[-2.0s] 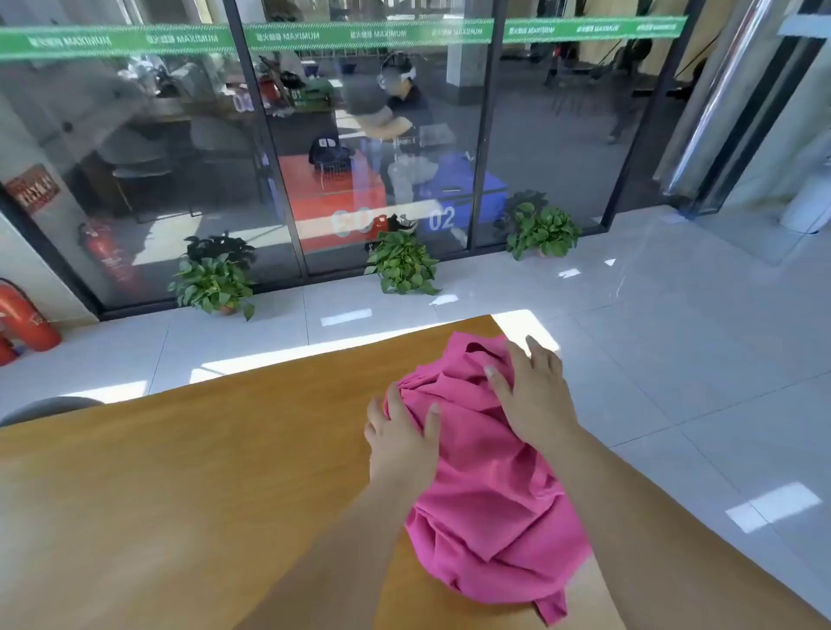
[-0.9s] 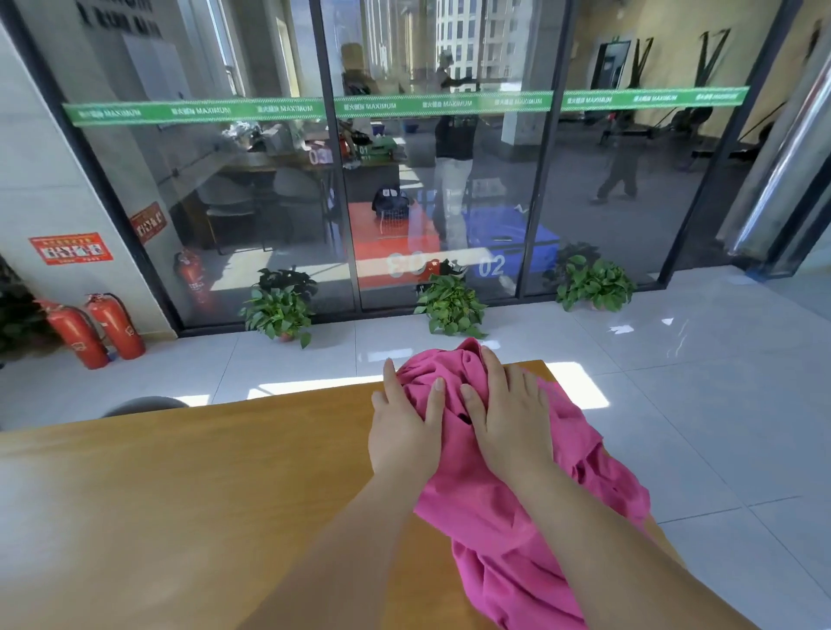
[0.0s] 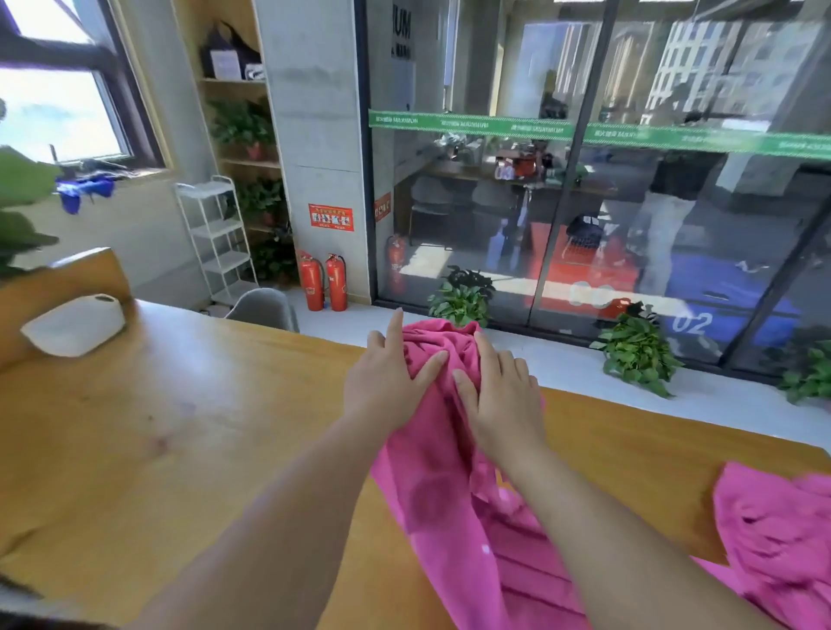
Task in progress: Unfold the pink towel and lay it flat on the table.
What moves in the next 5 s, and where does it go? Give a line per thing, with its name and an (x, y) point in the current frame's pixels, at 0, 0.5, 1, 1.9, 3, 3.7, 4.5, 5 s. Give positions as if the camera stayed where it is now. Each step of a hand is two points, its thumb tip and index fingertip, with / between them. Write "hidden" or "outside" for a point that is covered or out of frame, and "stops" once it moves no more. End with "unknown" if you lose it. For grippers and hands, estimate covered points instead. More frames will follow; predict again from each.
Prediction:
pink towel: (444, 455) (338, 441) (398, 512) (347, 532) (323, 462) (315, 469) (351, 487) (356, 488)
left hand: (442, 349)/(396, 308) (357, 325)/(328, 280) (401, 495)/(394, 444) (347, 524)/(347, 486) (407, 467)/(413, 435) (391, 468)/(395, 446) (359, 437)/(382, 425) (358, 449)/(368, 432)
right hand: (460, 366)/(484, 334) (415, 356)/(437, 332) (503, 500)/(504, 474) (444, 537)/(446, 501) (506, 428)/(502, 425) (428, 482)/(439, 458) (442, 467)/(476, 439) (402, 489)/(441, 452)

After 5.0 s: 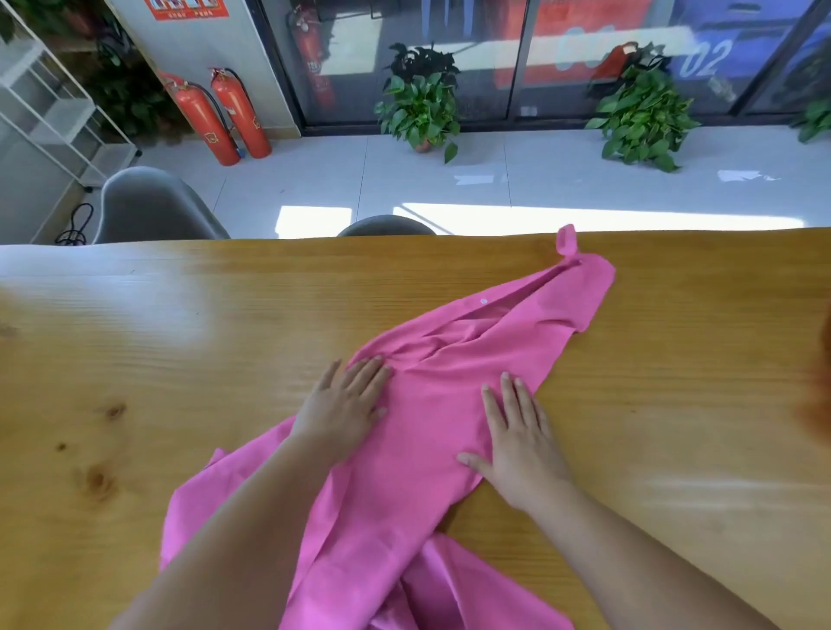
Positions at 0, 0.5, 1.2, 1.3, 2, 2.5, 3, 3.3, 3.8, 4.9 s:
pink towel: (396, 461) (405, 441) (392, 466) (394, 472) (377, 483) (393, 496) (443, 509) (431, 506) (433, 500) (440, 445)
left hand: (379, 406)/(380, 370) (379, 396)/(372, 361) (387, 550)/(379, 480) (376, 572)/(364, 493) (284, 525)/(292, 457) (408, 615)/(384, 527) outside/(495, 624) outside/(345, 593) (418, 618)/(398, 539) (409, 482)/(397, 431)
right hand: (459, 450)/(494, 382) (477, 414)/(502, 359) (418, 566)/(426, 483) (428, 566)/(424, 493) (446, 567)/(443, 530) (523, 541)/(528, 531) (595, 585)/(601, 583) (644, 580)/(620, 562) (530, 607)/(553, 526) (540, 567)/(599, 499)

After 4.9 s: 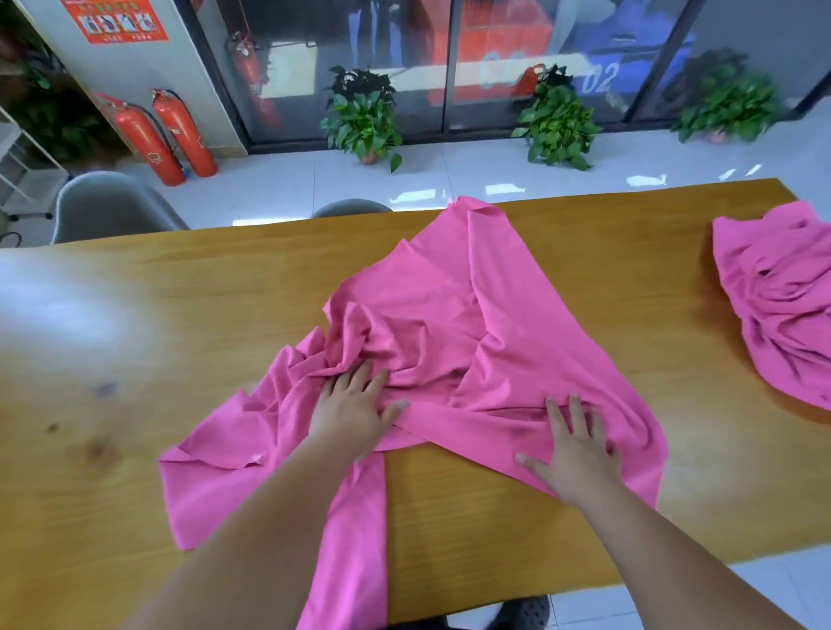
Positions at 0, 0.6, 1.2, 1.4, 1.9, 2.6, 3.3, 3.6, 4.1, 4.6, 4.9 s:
pink towel: (422, 370) (421, 379) (465, 414) (476, 419) (494, 441) (479, 408) (448, 386) (459, 375) (475, 338) (484, 304) (485, 307)
left hand: (400, 397)/(383, 367) (387, 411)/(394, 369) (521, 570)/(508, 526) (582, 593)/(563, 541) (614, 588)/(589, 535) (513, 467)/(489, 426) (412, 353)/(378, 327) (412, 329)/(376, 311) (428, 319)/(392, 277) (418, 265)/(401, 226) (424, 240)/(405, 207)
right hand: (514, 452)/(553, 394) (551, 479)/(585, 407) (672, 504)/(667, 459) (685, 516)/(679, 469) (696, 538)/(694, 477) (635, 443)/(644, 427) (575, 333)/(599, 331) (569, 311)/(594, 308) (552, 274)/(559, 251) (567, 237)/(575, 217) (563, 224)/(575, 208)

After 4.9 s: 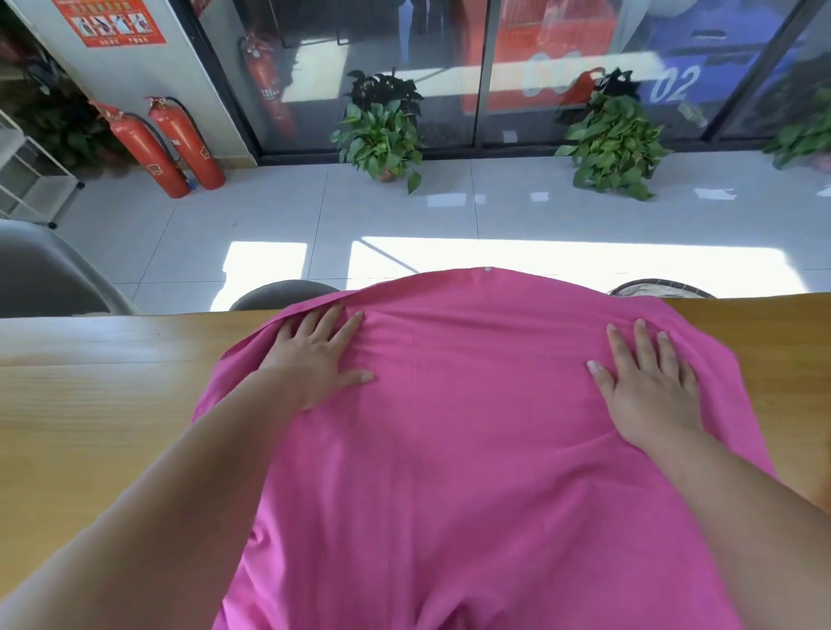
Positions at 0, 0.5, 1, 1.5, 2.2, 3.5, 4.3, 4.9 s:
pink towel: (454, 487) (434, 568) outside outside outside outside outside outside
left hand: (374, 366)/(358, 306) (426, 602)/(410, 525) outside outside outside outside outside outside
right hand: (597, 358)/(619, 325) outside/(603, 573) outside outside outside outside outside outside

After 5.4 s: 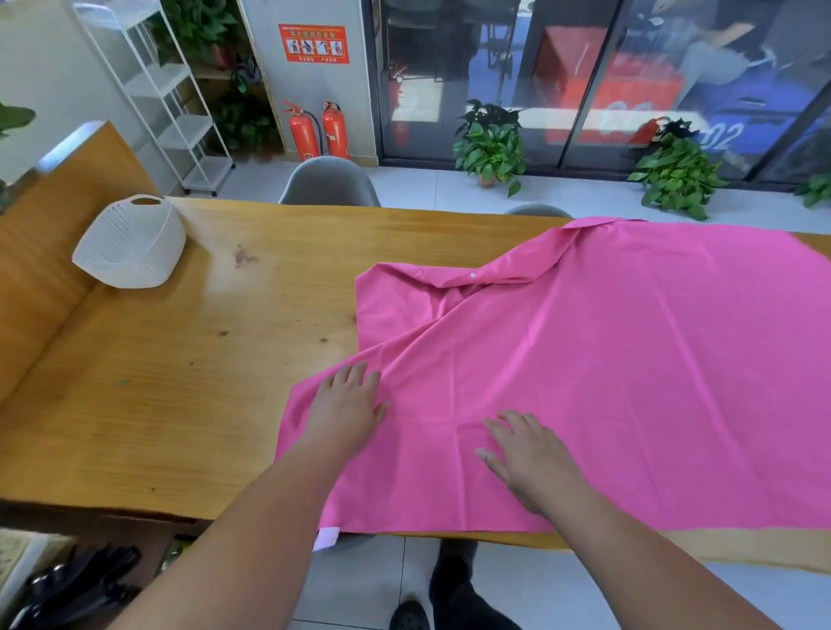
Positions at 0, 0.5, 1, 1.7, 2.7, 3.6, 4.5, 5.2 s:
pink towel: (584, 377) (572, 353) (553, 331) (522, 301) (509, 301) (472, 272) (480, 293) (488, 340)
left hand: (385, 404)/(371, 379) (421, 355)/(408, 319) (382, 320)/(362, 309) (367, 261)/(366, 255) (372, 246)/(357, 241) (342, 218)/(326, 201) (311, 293)/(289, 274) (305, 438)/(282, 400)
right hand: (481, 447)/(489, 418) (472, 370)/(475, 339) (462, 340)/(473, 339) (433, 289)/(450, 272) (434, 277)/(447, 266) (410, 247)/(425, 235) (412, 321)/(429, 298) (419, 436)/(431, 393)

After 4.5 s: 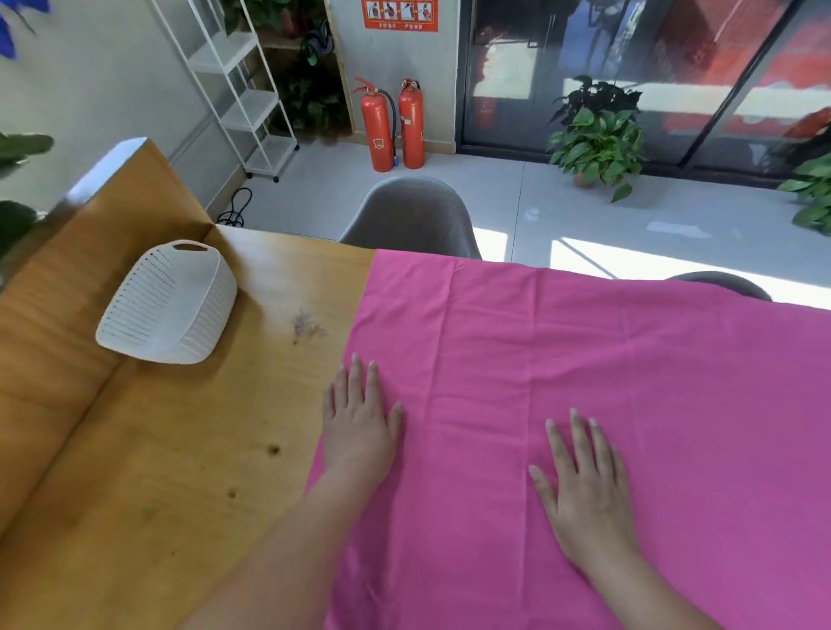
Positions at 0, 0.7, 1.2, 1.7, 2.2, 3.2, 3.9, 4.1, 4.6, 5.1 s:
pink towel: (662, 461) (693, 581) outside outside outside (802, 584) (784, 580) (772, 566) (772, 566) (743, 489)
left hand: (394, 402)/(365, 365) outside/(347, 574) outside/(395, 624) outside outside outside outside outside outside outside
right hand: (537, 467)/(560, 424) outside/(565, 603) outside outside outside outside outside outside outside outside

